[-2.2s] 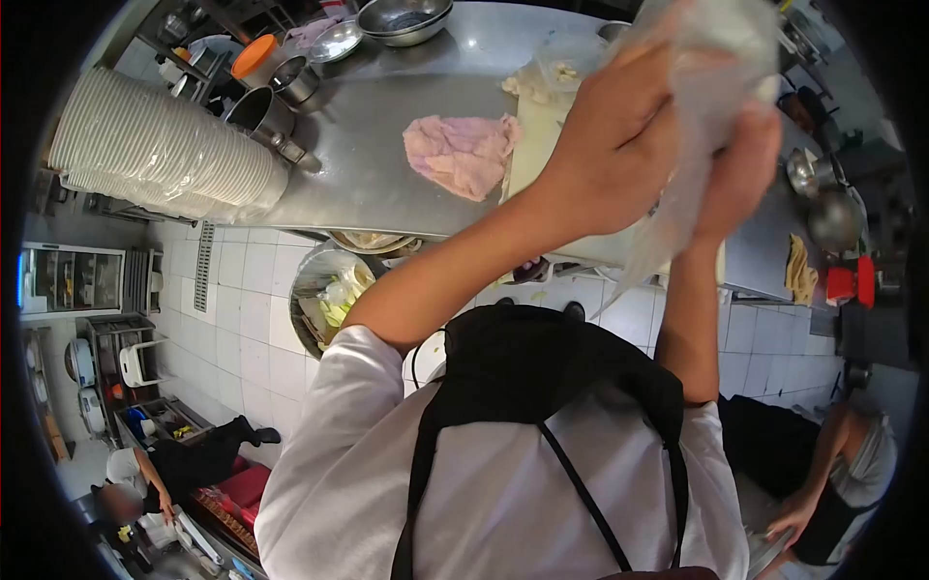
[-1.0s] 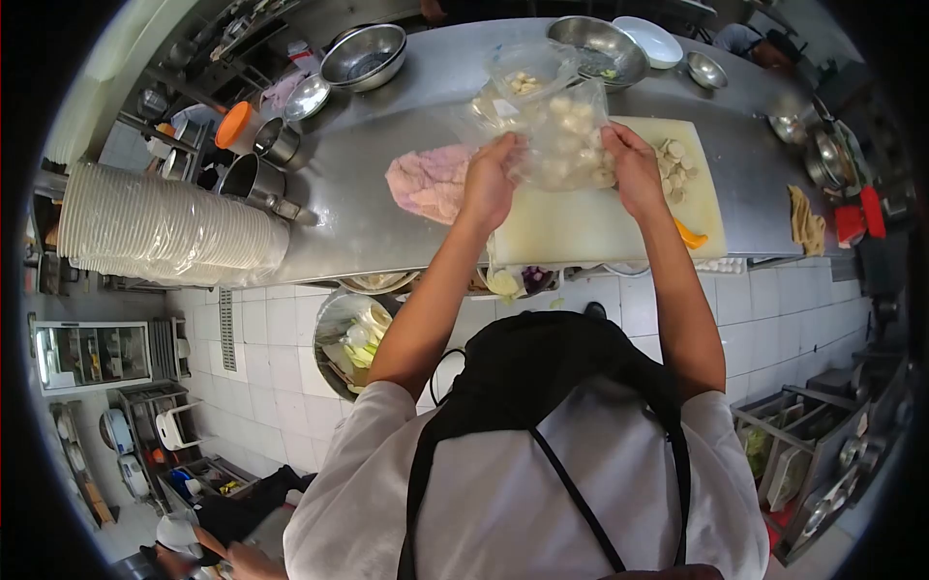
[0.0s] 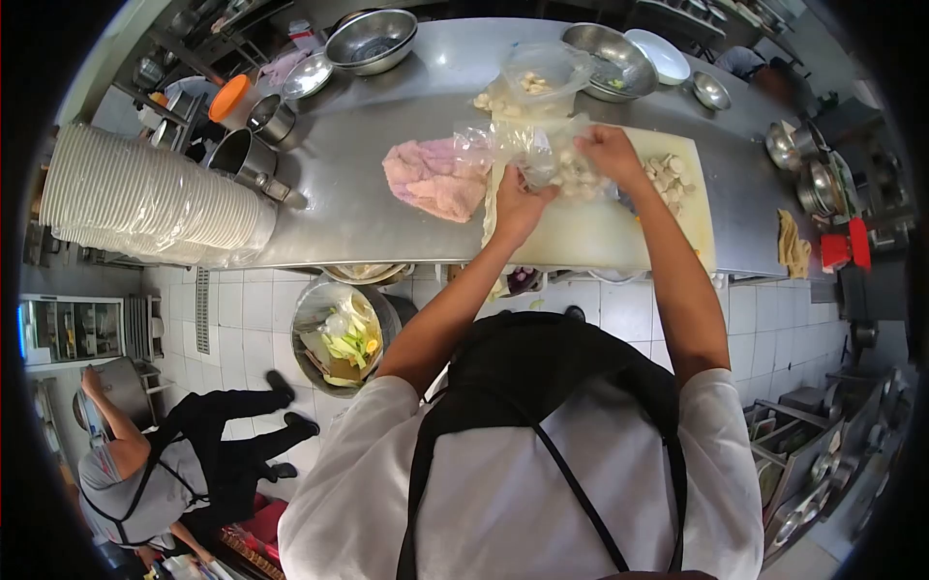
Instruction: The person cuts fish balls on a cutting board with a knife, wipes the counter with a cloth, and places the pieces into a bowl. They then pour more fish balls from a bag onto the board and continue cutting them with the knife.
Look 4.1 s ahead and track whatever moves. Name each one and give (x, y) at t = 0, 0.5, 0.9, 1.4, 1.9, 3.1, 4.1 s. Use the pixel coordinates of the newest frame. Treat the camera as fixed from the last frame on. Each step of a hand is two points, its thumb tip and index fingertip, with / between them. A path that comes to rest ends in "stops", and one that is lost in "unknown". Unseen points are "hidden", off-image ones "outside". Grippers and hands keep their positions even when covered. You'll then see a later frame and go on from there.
clear plastic bag: (540, 154) (547, 153) (552, 151) (558, 141) (535, 134) (520, 120) (692, 121)
bunch of whole fish balls: (573, 171) (567, 168) (565, 174) (569, 166) (554, 165) stops
left hand: (558, 188)/(537, 162) (562, 198)/(533, 161) (577, 191)/(524, 150) (567, 170)/(527, 144) (531, 145)/(512, 133) (506, 140)/(493, 134) (598, 255)/(599, 215)
right hand: (584, 135)/(589, 137) (595, 126)/(594, 120) (593, 107)/(593, 106) (567, 97)/(569, 102) (494, 89)/(497, 93) (536, 128)/(541, 123) (706, 134)/(702, 128)

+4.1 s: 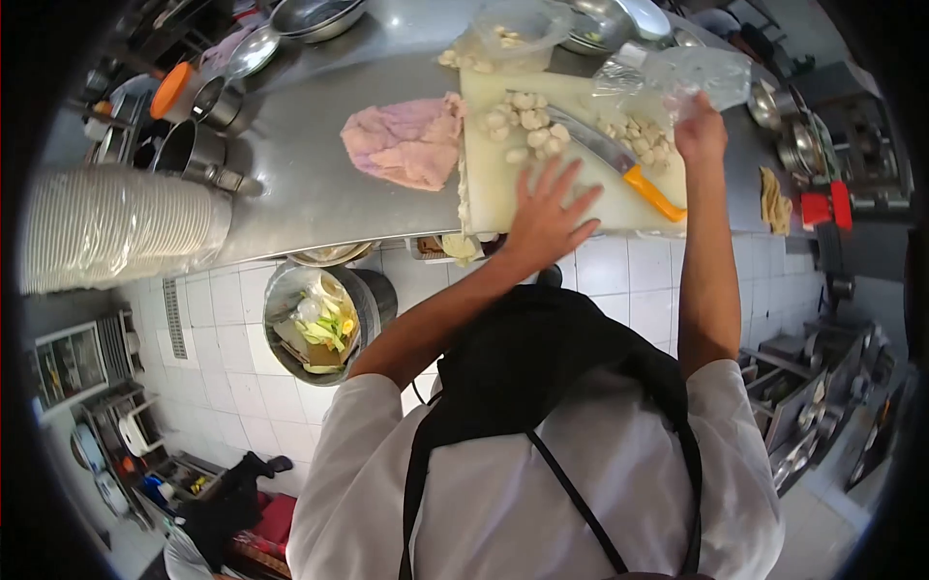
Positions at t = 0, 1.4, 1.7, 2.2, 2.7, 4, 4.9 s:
clear plastic bag: (682, 78) (785, 323) (805, 321) (829, 359) (849, 295) hidden hidden
left hand: (590, 220)/(591, 179) (778, 329)/(784, 319) (804, 313)/(805, 315) (836, 355)/(828, 358) (846, 296)/(845, 294) (838, 263)/(835, 257) (776, 352)/(768, 356)
right hand: (698, 93)/(692, 87) (788, 335)/(790, 330) (811, 322)/(812, 325) (829, 357)/(831, 360) (849, 304)/(854, 299) (811, 228)/(808, 227) (779, 272)/(771, 265)

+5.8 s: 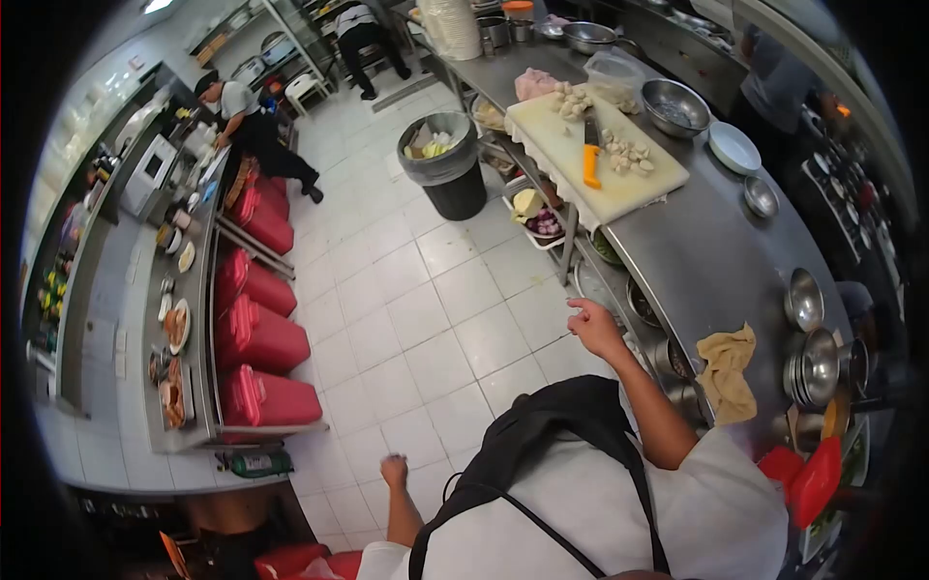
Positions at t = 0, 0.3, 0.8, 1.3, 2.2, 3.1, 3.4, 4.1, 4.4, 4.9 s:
knife with orange handle: (591, 141) (591, 141) (591, 141) (594, 135) (686, 240) (694, 239) stops
handful of cut fish ball pieces: (627, 154) (627, 154) (627, 154) (627, 154) (627, 154) (627, 154) (625, 151) (624, 154) (630, 167) (626, 173)
left hand: (406, 455)/(402, 455) (417, 287)/(411, 280) (530, 151)/(526, 140) (560, 130)/(567, 121) (565, 131)/(575, 121) (594, 129)/(609, 124) (605, 118)/(620, 117) (608, 110)/(623, 112) (624, 146)/(628, 138) (625, 143)/(628, 138)
right hand: (572, 321)/(569, 306) (580, 249)/(583, 236) (577, 168)/(591, 152) (582, 157)/(597, 148) (657, 260)/(671, 261) (622, 155)/(646, 147) (616, 151)/(646, 142) (609, 148)/(646, 136) (610, 150)/(636, 140) (601, 160)/(633, 135)

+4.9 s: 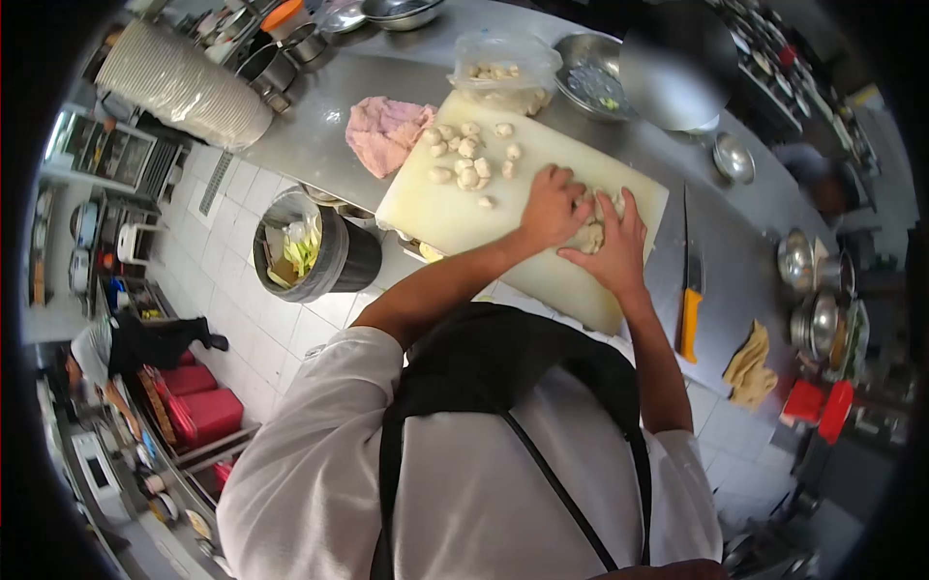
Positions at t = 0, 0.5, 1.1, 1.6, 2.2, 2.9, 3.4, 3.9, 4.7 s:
handful of cut fish ball pieces: (591, 229) (604, 194) (557, 45) (516, 60) (510, 82) (503, 97) (503, 97) (515, 96) (499, 89)
small fish ball piece: hidden hidden hidden hidden (463, 31) (480, 27) (489, 25) hidden hidden
left hand: (588, 203)/(584, 186) (588, 176)/(585, 171) (503, 20)/(519, 31) (478, 44)/(502, 55) (466, 57)/(472, 61) (519, 51)/(530, 33) (493, 28)/(494, 24) (493, 88)/(500, 64) (468, 76)/(458, 45)
right hand: (568, 253)/(601, 193) (585, 199)/(602, 174) (523, 46)/(537, 19) (498, 57)/(502, 56) (508, 86)/(515, 68) (611, 324)/(618, 315) (560, 226)/(598, 214) (577, 188)/(584, 191) (622, 211)/(625, 221)

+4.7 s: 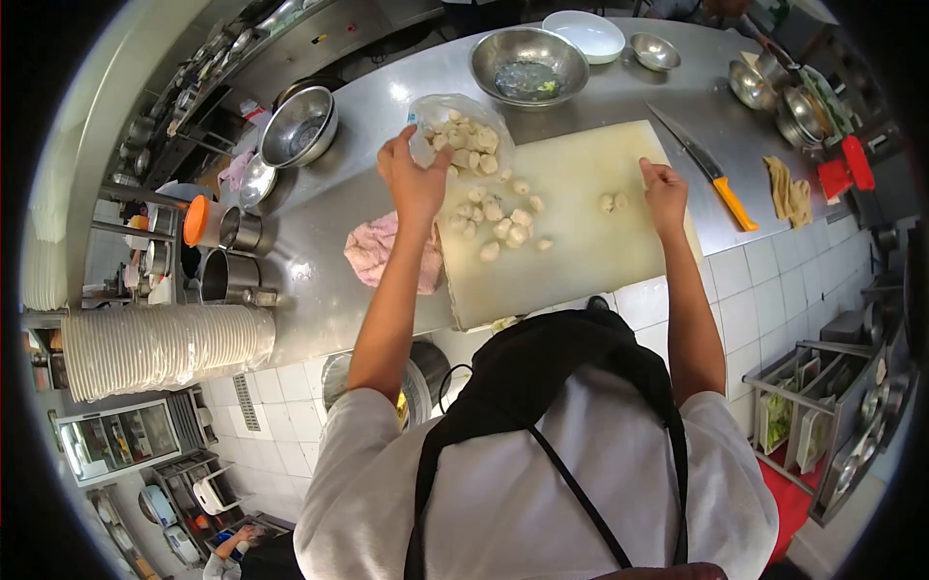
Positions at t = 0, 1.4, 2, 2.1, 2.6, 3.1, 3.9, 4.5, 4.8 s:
knife with orange handle: (705, 164) (705, 164) (705, 164) (705, 164) (708, 165) (710, 170) (704, 287) (699, 285) (692, 279)
clear plastic container: (460, 139) (446, 118) (457, 135) stops
white fish ball: hidden hidden hidden hidden (533, 186) (606, 215) (599, 225) stops
left hand: (447, 150)/(412, 128) (417, 138)/(410, 142) (517, 208)/(501, 186) (542, 210)/(532, 190) (549, 207)/(554, 196) (630, 238)/(631, 219) (615, 235)/(610, 228) stops
right hand: (638, 165)/(642, 171) (495, 93)/(502, 103) (674, 174)/(675, 164) (698, 187)/(701, 178) (727, 204)/(733, 191) (726, 198)/(727, 181) (732, 318)/(732, 304) (728, 317)/(730, 307) (720, 311)/(724, 303)

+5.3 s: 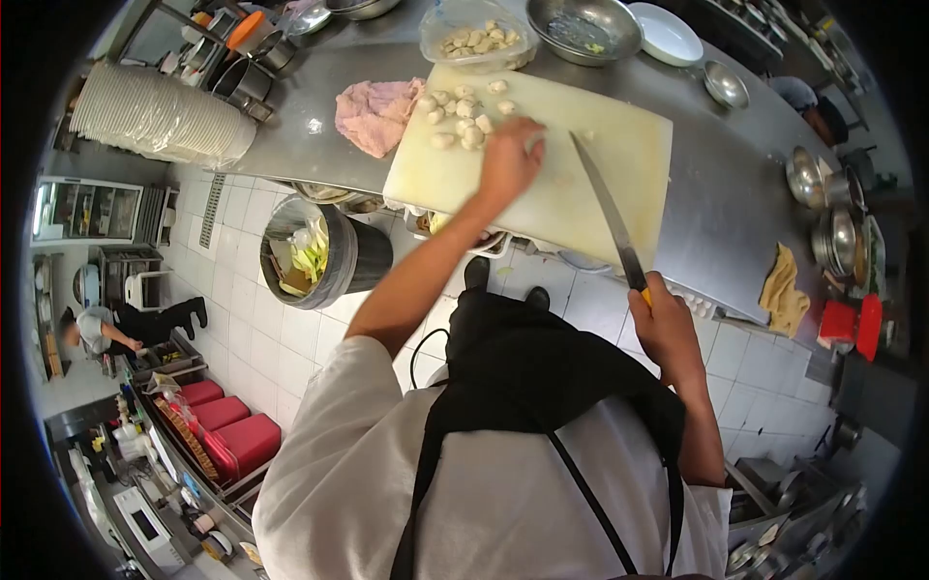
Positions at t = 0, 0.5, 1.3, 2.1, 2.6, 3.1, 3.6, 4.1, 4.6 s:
knife with orange handle: (621, 244) (618, 247) (625, 264) (604, 246) (628, 221) (596, 256) (621, 245) (622, 268) (619, 262)
white fish ball: (507, 107) (534, 109) (564, 179) (560, 164) (584, 176) (597, 170) stops
white fish ball: (498, 87) (498, 87) (498, 87) (498, 87) (498, 87) (506, 78) (572, 178) (557, 181) (558, 184)
left hand: (539, 147)/(543, 134) (529, 125)/(540, 115) (571, 176)/(570, 172) (556, 165)/(559, 160) (572, 173)/(576, 167) (505, 95)/(515, 83) (568, 190)/(572, 173) (566, 179)/(565, 174) (565, 181)/(565, 176)
right hand: (635, 294)/(642, 288) (630, 294)/(638, 288) (644, 320)/(653, 315) (618, 286)/(624, 284) (642, 256)/(641, 258) (616, 297)/(620, 297) (633, 286)/(639, 277) (641, 319)/(647, 304) (641, 314)/(646, 313)

